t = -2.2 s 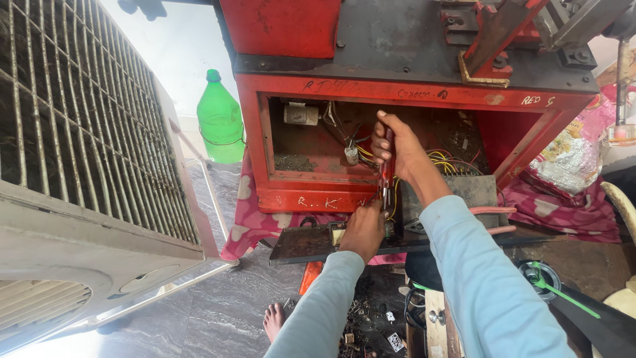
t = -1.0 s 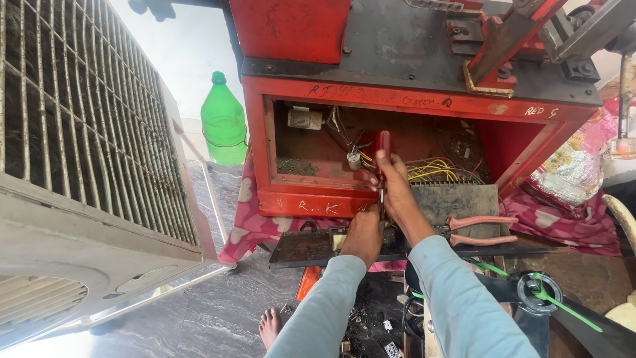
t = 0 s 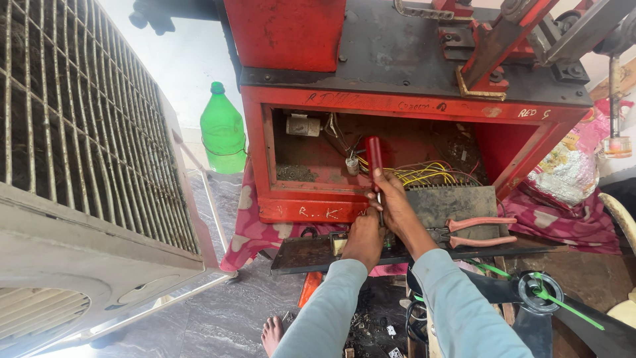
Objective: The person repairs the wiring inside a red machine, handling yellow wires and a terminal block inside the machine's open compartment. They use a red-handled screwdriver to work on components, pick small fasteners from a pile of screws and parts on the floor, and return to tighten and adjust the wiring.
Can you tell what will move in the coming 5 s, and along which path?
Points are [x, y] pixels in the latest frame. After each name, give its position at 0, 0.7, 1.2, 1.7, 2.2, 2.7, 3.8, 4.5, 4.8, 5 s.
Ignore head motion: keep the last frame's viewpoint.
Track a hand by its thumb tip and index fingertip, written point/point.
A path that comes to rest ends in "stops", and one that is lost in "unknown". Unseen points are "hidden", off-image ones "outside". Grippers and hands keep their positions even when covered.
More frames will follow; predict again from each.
left hand: [383, 232]/[375, 216] [382, 231]/[377, 219] [384, 233]/[380, 222] [384, 233]/[379, 227] [384, 233]/[381, 230] stops
right hand: [384, 162]/[371, 174] [389, 167]/[366, 177] [391, 166]/[370, 178] [382, 170]/[373, 178] [378, 171]/[375, 183] [397, 167]/[376, 181] [392, 168]/[375, 180] [393, 167]/[374, 182] [387, 167]/[374, 178] [394, 166]/[376, 181]

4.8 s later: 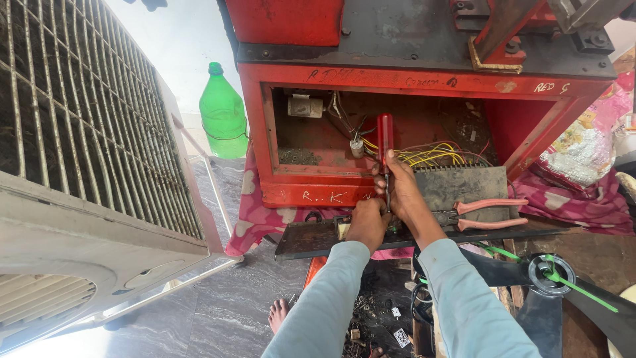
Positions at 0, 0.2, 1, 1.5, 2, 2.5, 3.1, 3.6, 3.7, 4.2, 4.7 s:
red-handled screwdriver: [387, 159] [388, 158] [387, 159] [407, 158] [484, 183] outside [577, 323] [585, 326] [590, 326] [591, 326] [608, 326]
left hand: [390, 218]/[385, 215] [390, 218]/[384, 217] [391, 219]/[385, 216] [388, 222]/[389, 216] [421, 203]/[421, 194] outside outside [522, 356]/[525, 353] [523, 357]/[525, 353] outside outside
right hand: [393, 149]/[380, 161] [400, 148]/[381, 164] [398, 151]/[381, 164] [410, 152]/[400, 162] [510, 164]/[478, 181] [603, 316]/[604, 314] [552, 321]/[559, 319] [558, 320]/[561, 322] [561, 318]/[566, 322] [562, 318]/[566, 322] [582, 313]/[587, 317]

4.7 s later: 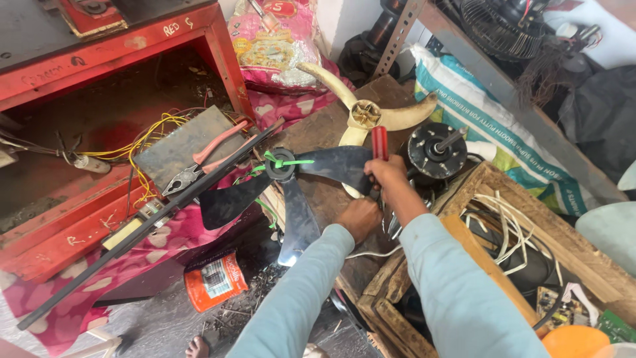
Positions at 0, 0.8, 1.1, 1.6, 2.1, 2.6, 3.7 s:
red-handled screwdriver: [381, 163] [248, 151] [236, 159] [230, 158] stops
small metal screw: hidden [223, 158] [212, 168] stops
left hand: [370, 216]/[370, 218] [223, 159]/[222, 153] [211, 165]/[215, 159] [201, 160]/[208, 156] [199, 161]/[205, 154] [203, 163]/[206, 155] [203, 165]/[206, 160]
right hand: [366, 165]/[370, 166] [230, 158]/[229, 154] [218, 163]/[220, 163] [213, 163]/[213, 164] stops

